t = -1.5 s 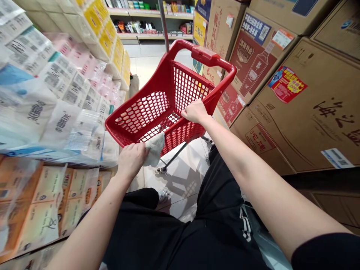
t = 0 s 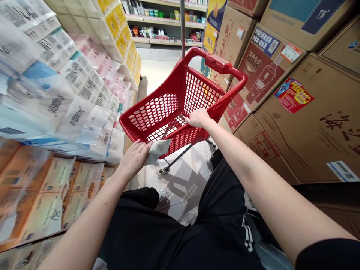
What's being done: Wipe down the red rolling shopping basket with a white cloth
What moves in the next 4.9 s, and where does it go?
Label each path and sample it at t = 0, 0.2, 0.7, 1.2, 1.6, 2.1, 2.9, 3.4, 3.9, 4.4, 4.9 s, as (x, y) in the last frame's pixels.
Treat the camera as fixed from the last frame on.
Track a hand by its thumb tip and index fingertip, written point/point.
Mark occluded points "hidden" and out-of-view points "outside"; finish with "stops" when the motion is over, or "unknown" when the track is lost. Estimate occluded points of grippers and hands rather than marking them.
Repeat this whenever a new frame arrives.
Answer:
red rolling shopping basket: (179, 111) (179, 111) (175, 110) (174, 111) (174, 110) (177, 111) (172, 114) (173, 115) (172, 114) (172, 108) (166, 108)
white cloth: (157, 151) (161, 151) (169, 148) (176, 155) (172, 158) (184, 159) (175, 159) (170, 161) (174, 160) (178, 150) (169, 150)
left hand: (150, 154)/(154, 148) (155, 152)/(154, 151) (163, 152)/(161, 152) (169, 157)/(172, 154) (163, 155)/(164, 155) (177, 157)/(175, 156) (167, 159)/(166, 157) (163, 160)/(159, 159) (167, 160)/(165, 156) (170, 149)/(168, 147) (156, 149)/(160, 149)
right hand: (186, 117)/(192, 120) (186, 115)/(192, 119) (191, 111)/(193, 111) (194, 118)/(191, 113) (194, 118)/(192, 115) (198, 120)/(202, 104) (196, 120)/(194, 107) (199, 121)/(198, 102) (199, 119)/(199, 102) (199, 126)/(198, 112) (195, 126)/(190, 112)

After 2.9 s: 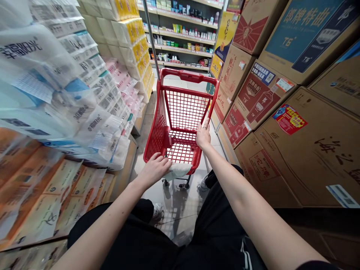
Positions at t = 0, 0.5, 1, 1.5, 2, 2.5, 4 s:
white cloth: (178, 170) (174, 171) (177, 170) (182, 161) (174, 161) (190, 161) (182, 162)
left hand: (171, 169)/(170, 167) (168, 170)/(164, 168) (171, 170)/(169, 166) (175, 160)/(173, 158) (163, 159)/(166, 158) (183, 159)/(185, 158) (175, 160)/(174, 160)
right hand: (200, 134)/(200, 123) (203, 135)/(204, 119) (204, 134)/(204, 119) (203, 140)/(203, 127) (199, 140)/(196, 127) (200, 140)/(198, 128) (207, 139)/(202, 127)

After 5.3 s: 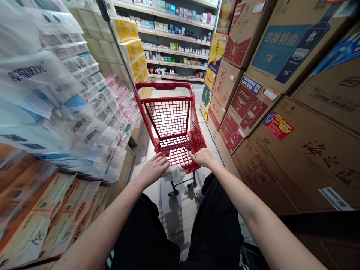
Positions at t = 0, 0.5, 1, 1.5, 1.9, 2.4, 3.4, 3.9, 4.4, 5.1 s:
white cloth: (175, 173) (185, 166) (180, 165) (182, 163) (183, 163) (186, 164) (168, 169) (176, 164) (173, 169) (185, 163)
left hand: (170, 171)/(169, 168) (179, 167)/(177, 167) (173, 165)/(173, 164) (177, 165)/(177, 164) (179, 163)/(179, 163) (181, 167)/(180, 164) (162, 167)/(166, 166) (170, 168)/(175, 163) (168, 163)/(172, 163) (179, 158)/(184, 156)
right hand: (190, 155)/(197, 159) (189, 153)/(194, 158) (185, 152)/(190, 157) (185, 152)/(189, 157) (185, 152)/(189, 157) (186, 153)/(192, 157) (187, 153)/(193, 157) (187, 150)/(193, 157) (192, 150)/(196, 156) (194, 148)/(196, 154)

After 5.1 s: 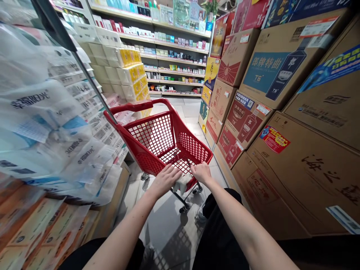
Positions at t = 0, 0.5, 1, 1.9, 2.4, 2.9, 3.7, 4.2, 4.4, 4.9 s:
red rolling shopping basket: (166, 148) (168, 146) (169, 147) (167, 146) (166, 148) (166, 151) (167, 156) stops
white cloth: (182, 182) (177, 173) (181, 175) (185, 175) (167, 162) (183, 167) (169, 165) (149, 163) (159, 163) (166, 164)
left hand: (176, 177)/(182, 174) (174, 167)/(176, 164) (175, 170)/(180, 167) (182, 170)/(182, 167) (161, 157)/(162, 154) (174, 162)/(176, 162) (163, 163)/(168, 159) (141, 160)/(148, 156) (151, 161)/(155, 158) (158, 161)/(161, 160)
right hand: (192, 165)/(195, 171) (199, 161)/(200, 168) (199, 162)/(201, 169) (193, 168)/(192, 175) (203, 164)/(201, 174) (196, 159)/(198, 166) (200, 160)/(200, 167) (205, 158)/(205, 166) stops

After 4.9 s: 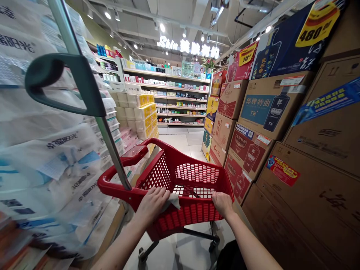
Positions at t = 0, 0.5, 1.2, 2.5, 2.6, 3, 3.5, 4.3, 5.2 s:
white cloth: (172, 201) (161, 200) (160, 199) (200, 205) (205, 203) (181, 201) (177, 198) (178, 211) (198, 205)
left hand: (164, 198)/(167, 197) (151, 195)/(154, 195) (148, 200)/(158, 194) (201, 199)/(193, 201) (206, 200)/(198, 201) (174, 201)/(177, 196) (173, 198)/(175, 187) (125, 204)/(125, 192) (149, 198)/(145, 197)
right hand: (214, 193)/(216, 201) (213, 191)/(215, 199) (193, 194)/(196, 200) (217, 185)/(218, 197) (216, 186)/(219, 197) (219, 187)/(220, 197) (183, 206)/(181, 196) (192, 206)/(186, 199) (204, 198)/(202, 194)

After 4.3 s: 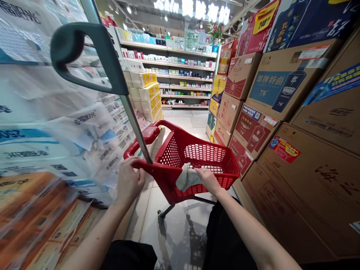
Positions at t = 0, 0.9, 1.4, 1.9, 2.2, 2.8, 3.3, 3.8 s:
red rolling shopping basket: (183, 160) (190, 159) (192, 157) (192, 157) (192, 157) (190, 155) stops
white cloth: (188, 178) (204, 175) (192, 173) (212, 172) (188, 174) (213, 166) (199, 177) (190, 183)
left hand: (146, 169)/(145, 160) (164, 166)/(161, 165) (170, 164)/(166, 164) (172, 164)/(168, 165) (174, 163)/(169, 164) (174, 163)/(171, 163) stops
right hand: (199, 174)/(194, 169) (209, 169)/(207, 166) (195, 168)/(196, 162) (215, 167)/(215, 163) (189, 168)/(192, 160) (215, 168)/(213, 164) (194, 182)/(192, 178) (191, 174)/(190, 175)

